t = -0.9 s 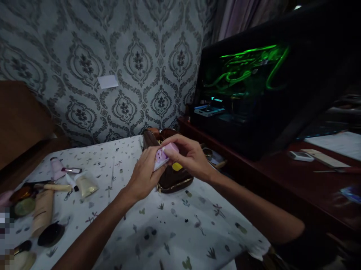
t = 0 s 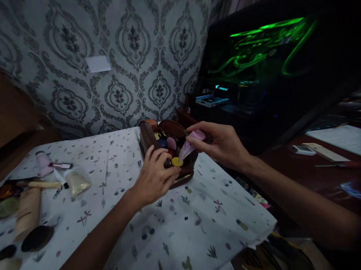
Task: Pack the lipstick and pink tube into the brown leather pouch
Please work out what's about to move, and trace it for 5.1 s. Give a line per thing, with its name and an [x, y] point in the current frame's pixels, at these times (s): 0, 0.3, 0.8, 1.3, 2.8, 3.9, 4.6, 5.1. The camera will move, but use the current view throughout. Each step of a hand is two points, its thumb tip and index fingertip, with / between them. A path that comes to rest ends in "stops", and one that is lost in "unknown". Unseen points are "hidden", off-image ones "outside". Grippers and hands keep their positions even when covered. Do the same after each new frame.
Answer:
pink cosmetic tube: [191, 143] [189, 149] [182, 153] [183, 157] [186, 160] [187, 153] [186, 155] [185, 158]
left hand: [176, 171]/[180, 170] [174, 175]/[182, 172] [174, 175]/[181, 171] [174, 175]/[181, 170] [173, 176]/[180, 169] [173, 151]/[181, 151] [179, 152]/[188, 152] [176, 151]/[180, 153]
right hand: [187, 138]/[186, 134] [181, 142]/[178, 140] [172, 149]/[177, 149] [180, 151]/[180, 151] [187, 153]/[187, 152] [187, 153]/[190, 152] [189, 156]/[186, 154] [189, 154]/[190, 157]

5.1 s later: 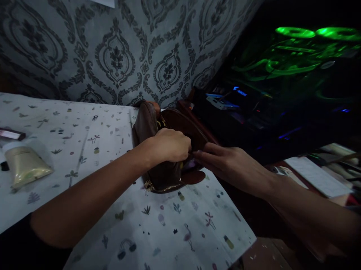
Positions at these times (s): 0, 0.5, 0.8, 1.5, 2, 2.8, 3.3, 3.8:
pink cosmetic tube: [191, 161] [193, 160] [198, 157] [193, 159] [196, 157] [194, 161] stops
left hand: [184, 151]/[185, 154] [186, 151]/[188, 152] [193, 160]/[188, 154] [194, 159]/[180, 164] [175, 181]/[184, 180] [111, 169]/[108, 183] [92, 177]/[83, 200] [97, 184]/[99, 193]
right hand: [201, 160]/[197, 161] [200, 160]/[199, 160] [201, 159]/[195, 153] [198, 157]/[197, 159] [202, 170]/[189, 171] [119, 178]/[121, 192] [112, 184]/[120, 189] [107, 182]/[114, 191]

